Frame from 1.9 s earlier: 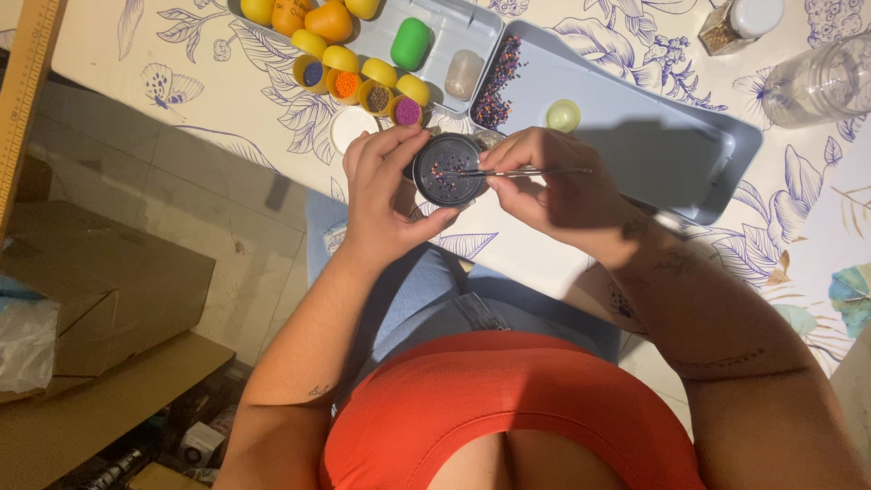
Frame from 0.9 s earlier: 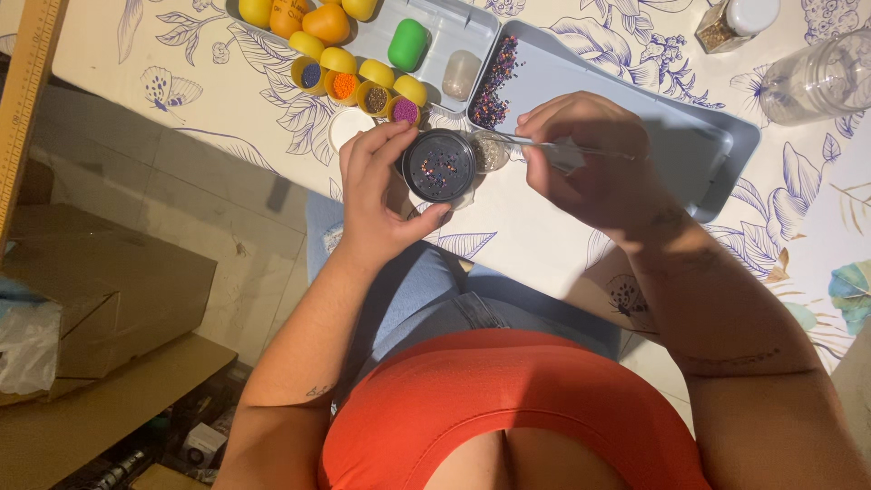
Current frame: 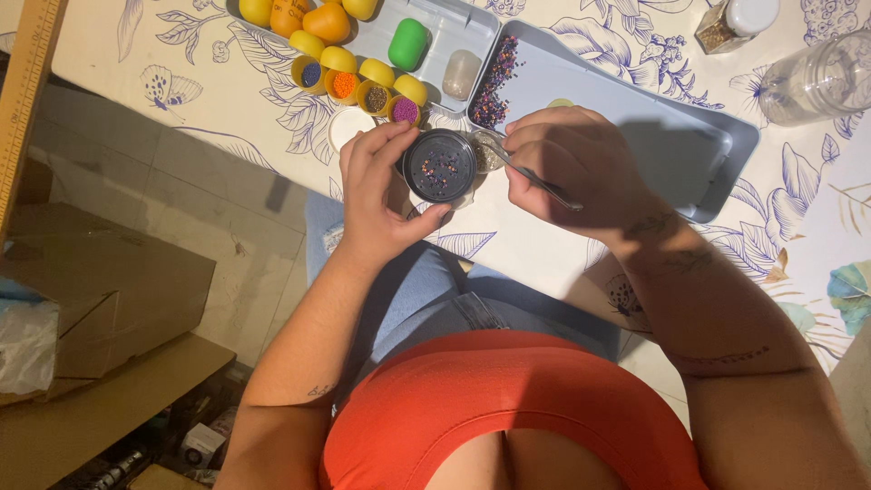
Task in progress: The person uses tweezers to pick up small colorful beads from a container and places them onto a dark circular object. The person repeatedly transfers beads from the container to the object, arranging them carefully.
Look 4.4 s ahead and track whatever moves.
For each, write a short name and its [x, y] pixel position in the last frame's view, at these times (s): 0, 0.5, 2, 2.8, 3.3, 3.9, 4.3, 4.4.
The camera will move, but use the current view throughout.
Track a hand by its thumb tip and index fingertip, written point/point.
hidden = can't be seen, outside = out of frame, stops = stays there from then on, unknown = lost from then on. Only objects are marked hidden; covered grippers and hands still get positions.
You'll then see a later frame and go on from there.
metal tweezers: [531, 176] [527, 178] [514, 173] [516, 178] [508, 179] [508, 177] [568, 145] [564, 147]
right hand: [505, 167]/[517, 170] [503, 168]/[515, 171] [481, 178]/[491, 174] [480, 178]/[491, 180] [476, 182]/[487, 181] [477, 182]/[488, 179] [536, 150]/[544, 145] [532, 149]/[536, 150]

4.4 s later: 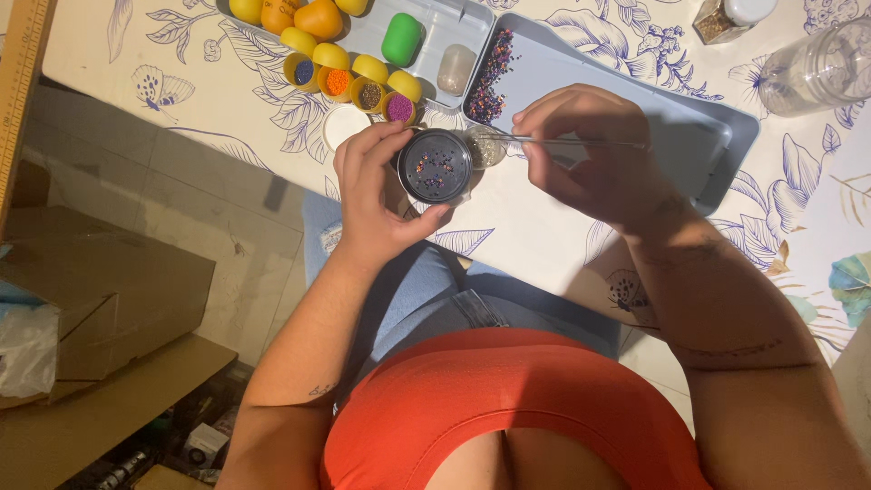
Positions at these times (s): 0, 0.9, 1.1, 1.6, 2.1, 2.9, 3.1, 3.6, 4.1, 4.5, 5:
round black lid with beads: [434, 166] [446, 168] [446, 169] [432, 164] [433, 165] [442, 168] [443, 167] [444, 168] [424, 167] [412, 166] [408, 164]
metal tweezers: [561, 142] [506, 177] [504, 177] [555, 142] [538, 158] [507, 183] [501, 189] [498, 183] [549, 159] [533, 163] [544, 171]
left hand: [450, 204]/[408, 135] [464, 208]/[422, 135] [465, 207]/[421, 134] [450, 200]/[407, 129] [444, 202]/[409, 134] [461, 205]/[419, 132] [463, 206]/[421, 133] [462, 207]/[420, 134] [441, 206]/[396, 132] [426, 201]/[384, 135] [431, 201]/[376, 136]
right hand: [528, 144]/[533, 144] [474, 180]/[487, 176] [471, 179]/[483, 176] [517, 146]/[532, 160] [510, 157]/[516, 155] [471, 184]/[484, 183] [465, 188]/[477, 187] [466, 181]/[480, 181] [513, 155]/[521, 164] [509, 159]/[519, 162] [505, 163]/[508, 172]

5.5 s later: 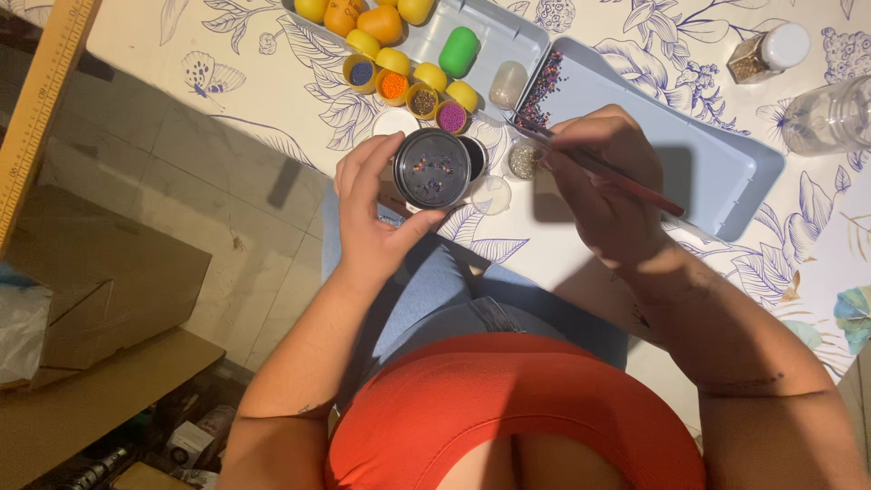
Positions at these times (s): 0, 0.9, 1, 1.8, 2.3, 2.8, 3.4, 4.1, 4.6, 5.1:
round black lid with beads: [433, 169] [424, 167] [423, 171] [390, 145] [408, 142] [417, 154] stops
metal tweezers: [599, 169] [529, 202] [518, 209] [518, 114] [500, 129] [482, 129] [476, 141] [500, 131] [478, 150] [473, 160]
left hand: [448, 213]/[397, 136] [441, 212]/[386, 133] [443, 216]/[389, 135] [403, 186]/[358, 122] [420, 183]/[383, 111] [426, 200]/[398, 117] stops
right hand: [550, 153]/[552, 147] [477, 186]/[481, 157] [462, 195]/[469, 162] [478, 97]/[445, 95] [458, 133]/[448, 119] [448, 133]/[445, 123] [442, 145]/[444, 137] [462, 117]/[459, 122] [445, 148]/[446, 153] [438, 166]/[443, 164]

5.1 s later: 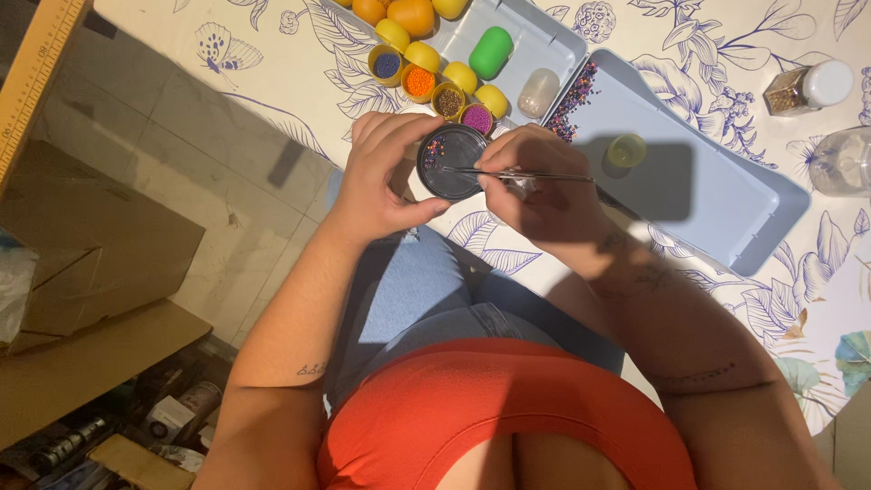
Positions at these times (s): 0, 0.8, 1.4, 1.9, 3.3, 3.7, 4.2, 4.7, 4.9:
metal tweezers: [517, 174] [558, 157] [525, 175] [516, 176] [553, 154] [543, 163] [515, 174] [509, 171] [506, 172]
right hand: [479, 175]/[485, 174] [513, 144]/[515, 146] [485, 160]/[482, 164] [478, 171]/[481, 171] [513, 138]/[516, 141] [499, 163]/[506, 159] [481, 173]/[479, 172] stops

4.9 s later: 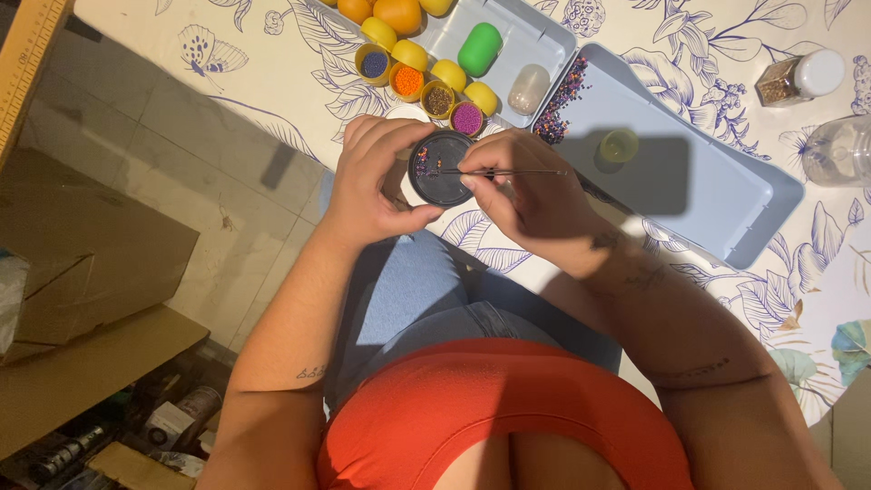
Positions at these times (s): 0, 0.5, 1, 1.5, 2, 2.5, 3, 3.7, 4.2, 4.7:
metal tweezers: [497, 171] [499, 172] [538, 148] [507, 170] [502, 173] [547, 144] [542, 141] [503, 167] [518, 158] [509, 170]
right hand: [470, 175]/[466, 174] [469, 178]/[463, 176] [501, 136]/[497, 130] [471, 177]/[469, 176] [464, 178]/[465, 175] [502, 141]/[496, 139] [505, 129]/[501, 128] [483, 138]/[481, 140] [478, 158]/[478, 156] [466, 171]/[467, 171]

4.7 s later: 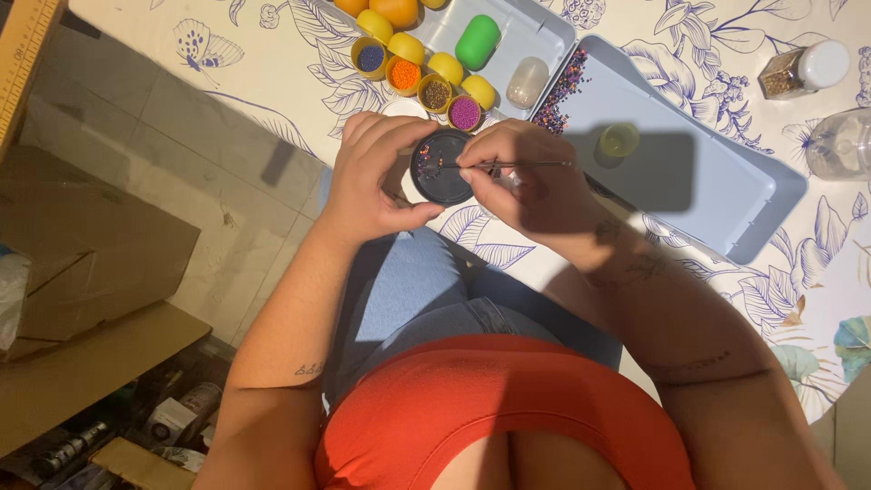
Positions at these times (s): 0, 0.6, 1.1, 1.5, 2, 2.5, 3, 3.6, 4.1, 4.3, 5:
metal tweezers: [506, 165] [506, 162] [503, 165] [549, 136] [506, 163] [500, 166] [548, 137] [506, 171] [507, 172] [543, 151] [516, 170]
right hand: [463, 166]/[463, 165] [467, 161]/[467, 162] [468, 162]/[468, 161] [508, 126]/[508, 123] [465, 163]/[465, 162] [465, 162]/[465, 164] [508, 126]/[509, 118] [471, 166]/[470, 170] [474, 163]/[470, 173] [496, 147]/[495, 145] [469, 159]/[468, 163]

